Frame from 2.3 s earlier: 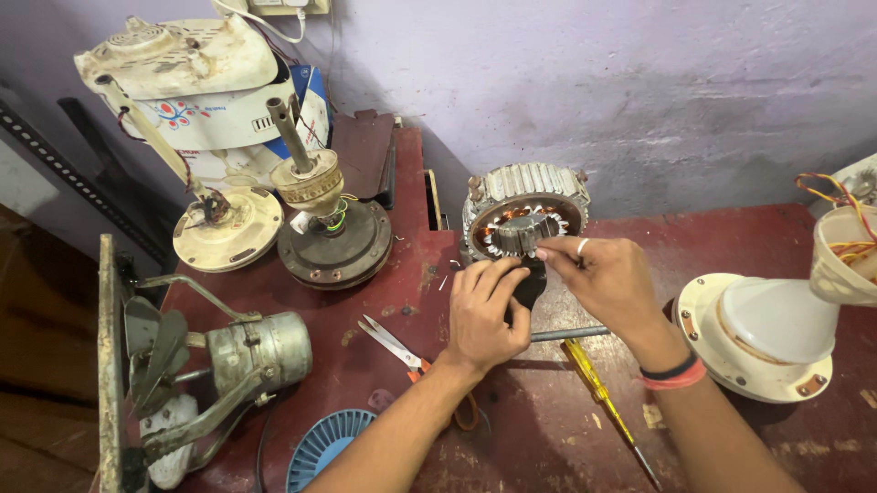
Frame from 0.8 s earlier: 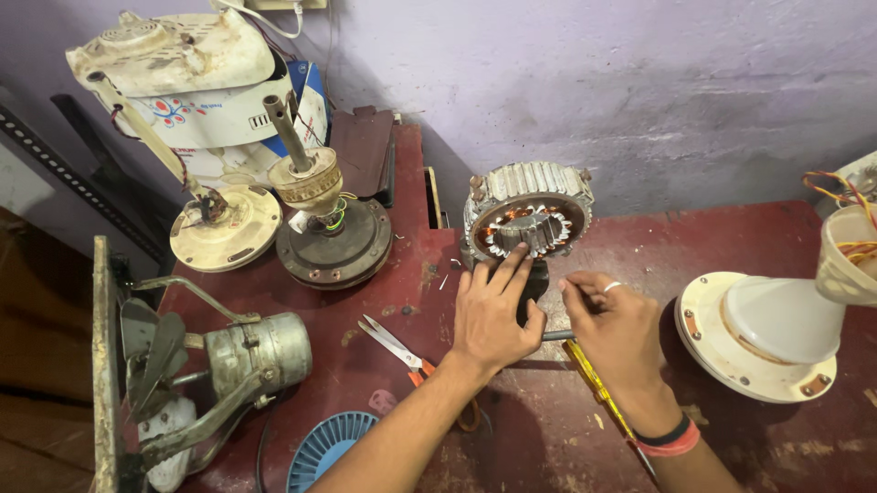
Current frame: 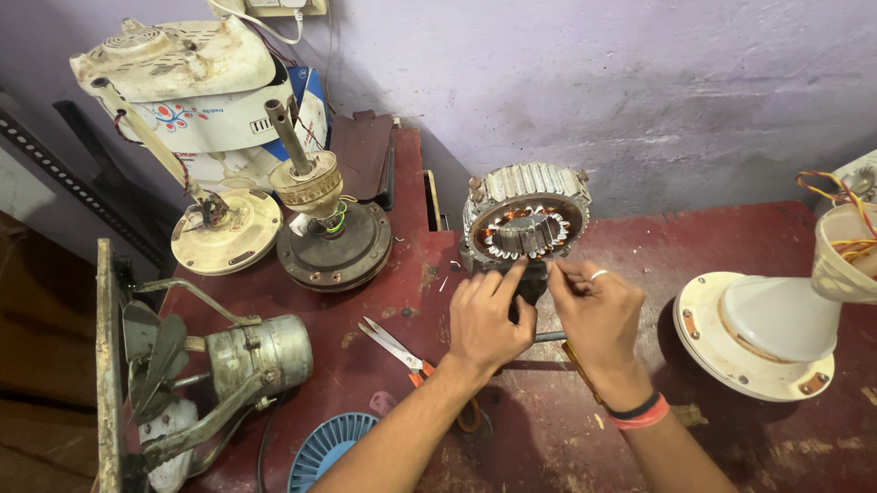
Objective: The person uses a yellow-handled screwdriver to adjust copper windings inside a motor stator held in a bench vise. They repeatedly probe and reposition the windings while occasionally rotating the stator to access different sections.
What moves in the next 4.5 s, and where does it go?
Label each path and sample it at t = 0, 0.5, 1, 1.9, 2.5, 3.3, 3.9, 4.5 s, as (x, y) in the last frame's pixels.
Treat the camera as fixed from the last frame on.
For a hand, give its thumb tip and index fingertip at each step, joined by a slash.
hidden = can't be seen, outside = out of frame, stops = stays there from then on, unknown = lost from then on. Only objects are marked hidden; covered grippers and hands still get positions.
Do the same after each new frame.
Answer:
left hand: (521, 301)/(522, 259) (523, 302)/(525, 258) (438, 245)/(452, 235) (473, 199)/(499, 203) stops
right hand: (553, 266)/(559, 261) (536, 254)/(543, 251) (537, 251)/(545, 251) (534, 243)/(544, 239) (530, 264)/(537, 251) (526, 256)/(528, 247) (527, 261)/(530, 255) (542, 264)/(548, 262)

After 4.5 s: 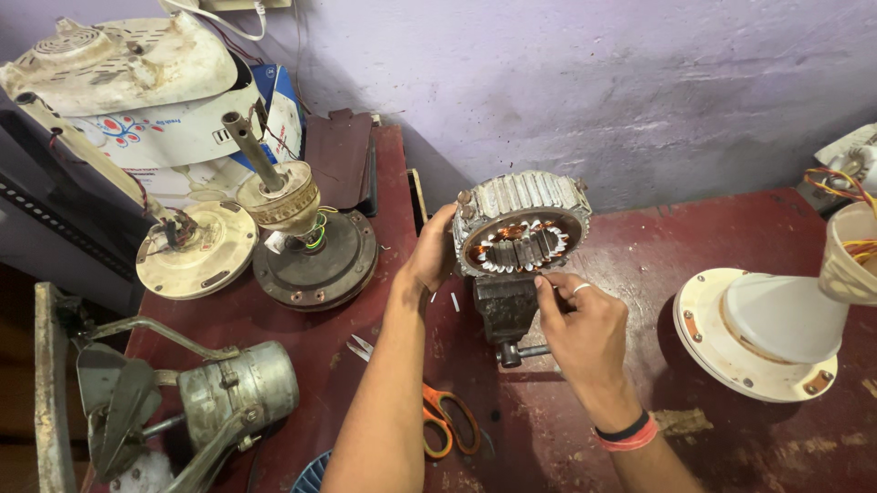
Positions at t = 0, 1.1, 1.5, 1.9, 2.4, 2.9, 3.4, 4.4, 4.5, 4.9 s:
left hand: (456, 203)/(487, 204) (459, 207)/(488, 209) (458, 205)/(490, 208) (459, 204)/(491, 206) (448, 204)/(487, 210) (459, 271)/(465, 196) (533, 273)/(482, 213) stops
right hand: (541, 279)/(547, 275) (546, 266)/(553, 272) (541, 258)/(549, 269) (558, 271)/(561, 270) (534, 264)/(575, 209) (539, 273)/(540, 220) (539, 269)/(536, 220) (537, 271)/(534, 224) (539, 270)/(534, 224) (541, 272)/(567, 218)

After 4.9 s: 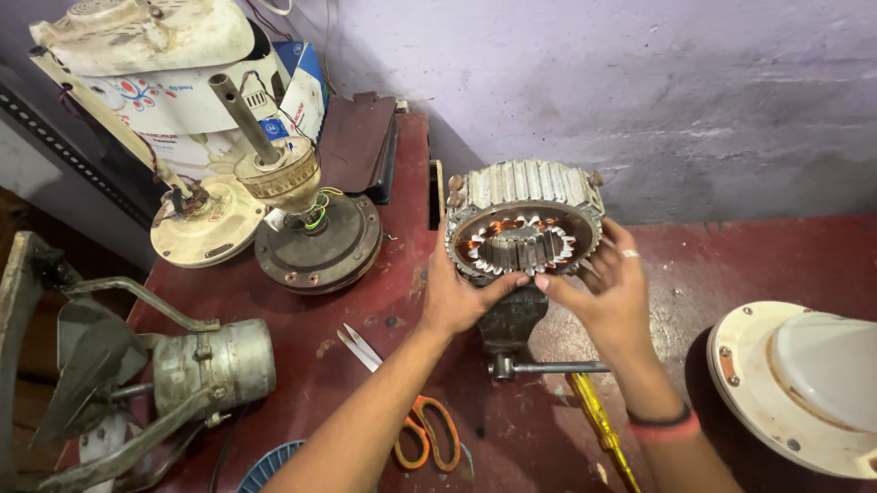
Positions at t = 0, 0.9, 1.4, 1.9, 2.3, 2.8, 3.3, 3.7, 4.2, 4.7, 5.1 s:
yellow-handled screwdriver: (604, 430) (600, 429) (732, 321) (713, 309) (701, 312) (689, 327) (685, 324) (685, 311) (659, 309) (618, 354) (605, 331)
left hand: (529, 278)/(483, 212) (503, 277)/(440, 248) (534, 286)/(527, 275) (532, 283)/(529, 275) (535, 284)/(532, 277) (535, 284)/(534, 276) (538, 285)/(537, 276) (538, 288)/(541, 276) stops
right hand: (545, 281)/(585, 222) (612, 463)/(615, 440) (703, 345)/(694, 327) (679, 283)/(721, 284) (661, 284)/(724, 289) (650, 296)/(733, 305) (663, 298)/(702, 305) (681, 293)/(696, 299) (657, 311)/(679, 307) (630, 302)/(650, 287) (550, 284)/(551, 206)

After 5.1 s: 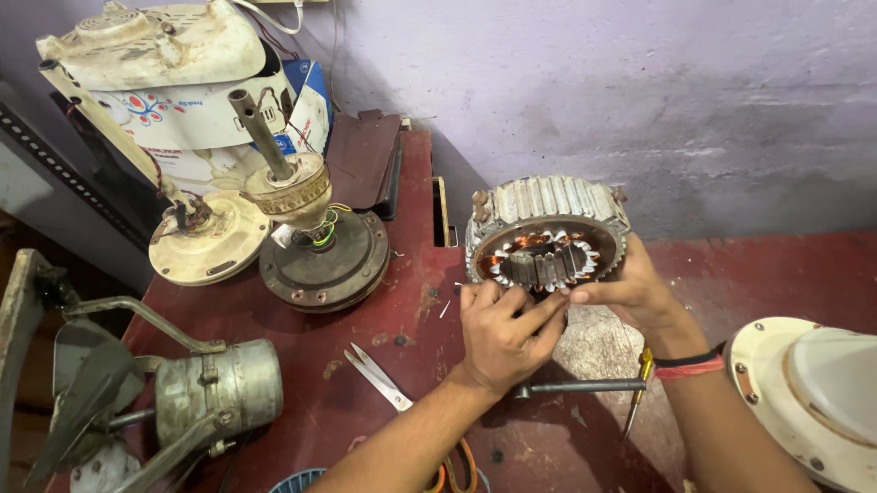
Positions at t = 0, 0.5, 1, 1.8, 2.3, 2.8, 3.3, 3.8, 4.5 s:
left hand: (560, 310)/(565, 295) (558, 311)/(564, 298) (560, 316)/(563, 295) (545, 316)/(555, 281) (540, 320)/(559, 272) (550, 319)/(566, 272) (573, 312)/(556, 283) (580, 313)/(555, 304) (561, 287)/(549, 298)
right hand: (571, 299)/(568, 221) (565, 293)/(560, 241) (570, 309)/(609, 250) (569, 303)/(578, 314) (567, 293)/(574, 309) (565, 313)/(570, 312) (572, 323)/(578, 309) (560, 342)/(579, 313) (571, 295)/(556, 243)

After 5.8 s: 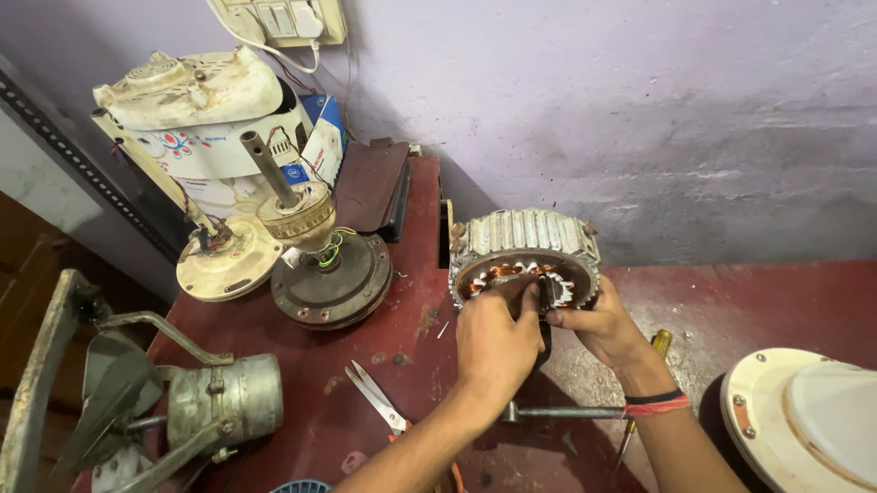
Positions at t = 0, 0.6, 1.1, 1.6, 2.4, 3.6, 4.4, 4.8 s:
left hand: (534, 290)/(538, 305) (540, 322)/(534, 318) (557, 363)/(547, 359) (564, 380)/(558, 382) (559, 373)/(543, 317) (557, 379)/(549, 317) (519, 349)/(520, 325) (517, 340)/(518, 315)
right hand: (555, 320)/(545, 275) (553, 318)/(547, 271) (552, 318)/(551, 268) (560, 309)/(552, 266) (558, 308)/(558, 260) (557, 309)/(556, 263) (537, 323)/(538, 270) (531, 321)/(536, 273)

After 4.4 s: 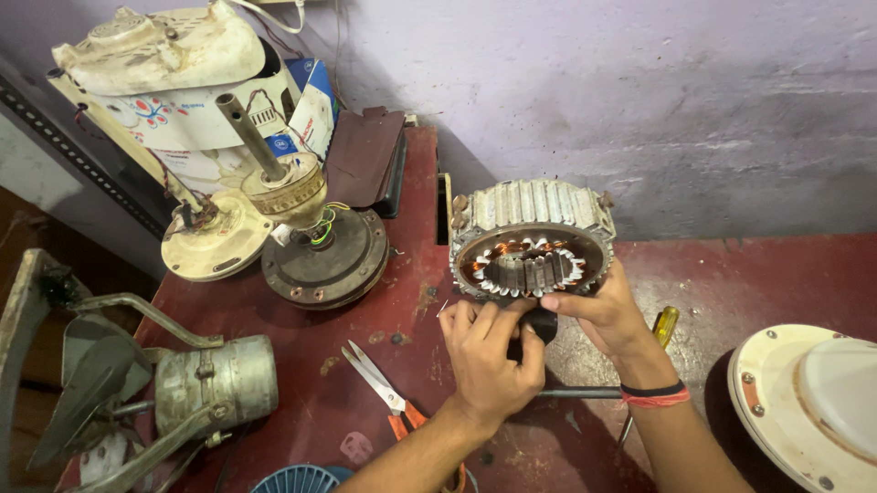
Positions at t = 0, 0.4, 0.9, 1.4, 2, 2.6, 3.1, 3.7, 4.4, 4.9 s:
left hand: (528, 329)/(529, 305) (526, 320)/(527, 295) (529, 326)/(531, 296) (536, 330)/(532, 292) (526, 335)/(530, 291) (408, 239)/(435, 236) (457, 191)/(505, 204) (465, 197)/(511, 208) (472, 190)/(510, 207) (478, 195)/(516, 211)
right hand: (545, 302)/(547, 246) (539, 300)/(544, 249) (541, 304)/(545, 247) (561, 332)/(587, 293) (590, 372)/(592, 364) (571, 372)/(617, 348) (495, 346)/(524, 278) (494, 344)/(519, 272) (542, 325)/(555, 321) (540, 311)/(550, 319)

